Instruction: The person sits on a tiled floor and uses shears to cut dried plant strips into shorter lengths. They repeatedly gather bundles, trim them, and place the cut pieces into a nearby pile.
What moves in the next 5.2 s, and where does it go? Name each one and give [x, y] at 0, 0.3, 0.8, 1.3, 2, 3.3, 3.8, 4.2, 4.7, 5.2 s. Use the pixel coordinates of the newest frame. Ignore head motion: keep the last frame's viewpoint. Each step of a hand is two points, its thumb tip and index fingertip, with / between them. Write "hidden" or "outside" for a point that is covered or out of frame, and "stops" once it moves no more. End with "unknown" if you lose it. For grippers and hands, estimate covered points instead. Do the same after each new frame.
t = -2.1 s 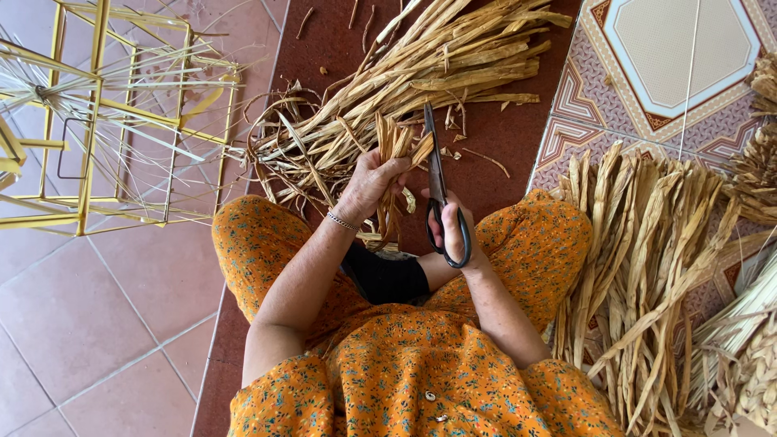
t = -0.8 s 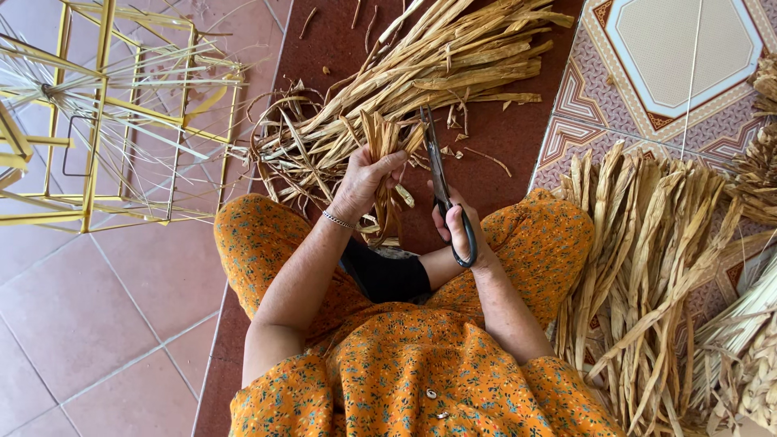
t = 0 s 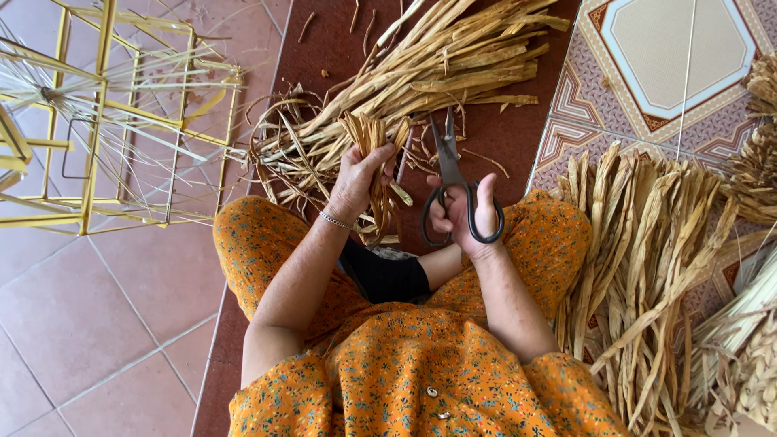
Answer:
black-handled metal shears: [453, 180] [458, 179] [438, 190] [433, 195] [456, 183] [448, 187] [441, 190] [436, 193] [436, 193] [487, 174]
small bundle of dried plant strips: [373, 146] [373, 145] [381, 144] [384, 148] [388, 153] [380, 138] [387, 148] [393, 152] [400, 156] [313, 111]
left hand: [388, 145]/[389, 151] [391, 146]/[394, 150] [400, 150]/[401, 152] [402, 153]/[402, 156] [406, 159]/[403, 163] [382, 139]/[390, 126] [405, 155]/[405, 143] [411, 162]/[409, 155] [415, 163]/[417, 161] [350, 96]/[325, 76]
right hand: [498, 171]/[427, 181] [494, 174]/[433, 182] [446, 206]/[428, 185] [438, 206]/[422, 199] [471, 195]/[435, 189] [451, 210]/[435, 179] [444, 212]/[433, 182] [435, 211]/[431, 183] [441, 206]/[427, 198] [500, 172]/[470, 175]

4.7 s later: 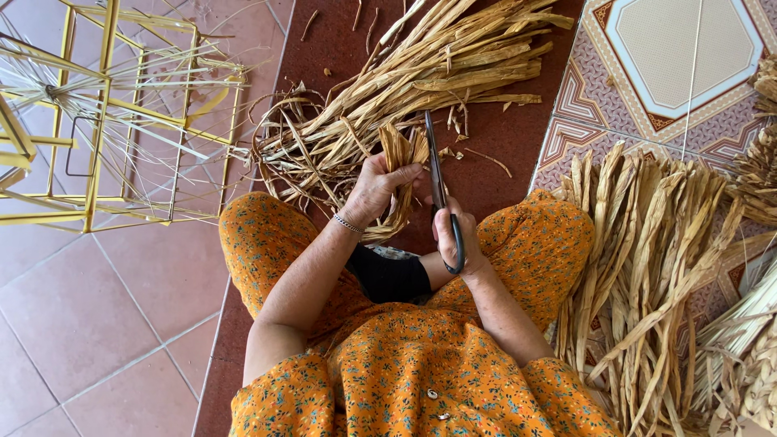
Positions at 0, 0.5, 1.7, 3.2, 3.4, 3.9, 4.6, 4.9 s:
black-handled metal shears: [438, 194] [489, 175] [495, 166] [437, 183] [438, 183] [437, 186] [530, 173] [534, 177]
small bundle of dried plant strips: [402, 157] [316, 112] [419, 94] [383, 138] [384, 138] [386, 140] [422, 113] [482, 107]
left hand: [417, 164]/[419, 162] [353, 97]/[328, 78] [417, 120]/[417, 111] [409, 137]/[411, 136] [409, 138]/[410, 137] [413, 140]/[412, 139] [438, 129]/[428, 122] [480, 115]/[480, 110]
right hand: [443, 207]/[429, 199] [502, 174]/[472, 176] [476, 167]/[478, 162] [442, 199]/[428, 177] [440, 200]/[430, 176] [439, 196]/[430, 179] [555, 176]/[515, 163] [558, 181]/[519, 166]

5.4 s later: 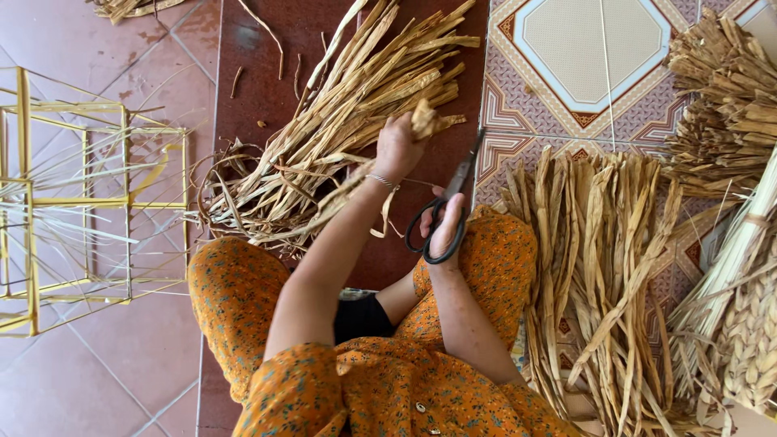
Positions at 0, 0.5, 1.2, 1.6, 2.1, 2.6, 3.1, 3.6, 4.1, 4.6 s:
black-handled metal shears: [452, 194] [381, 210] [376, 215] [377, 214] [419, 199] [418, 191] [425, 183] [388, 203] [375, 217] [377, 218]
small bundle of dried plant strips: [416, 125] [319, 170] [319, 176] [327, 175] [313, 144] [337, 107] [371, 217] [331, 183] [320, 184] [325, 185]
left hand: [422, 132]/[418, 125] [344, 167]/[345, 170] [346, 173]/[348, 170] [349, 176]/[350, 169] [333, 135]/[334, 139] [350, 117]/[339, 120] [382, 229]/[380, 219] [355, 183]/[358, 179] [346, 180]/[345, 179] [350, 182]/[351, 183]
right hand: [463, 197]/[433, 191] [384, 223]/[376, 202] [374, 225]/[374, 215] [378, 223]/[372, 216] [433, 190]/[403, 199] [421, 192]/[404, 192] [395, 198]/[409, 173] [371, 224]/[375, 200] [375, 233]/[368, 210] [379, 225]/[369, 221]

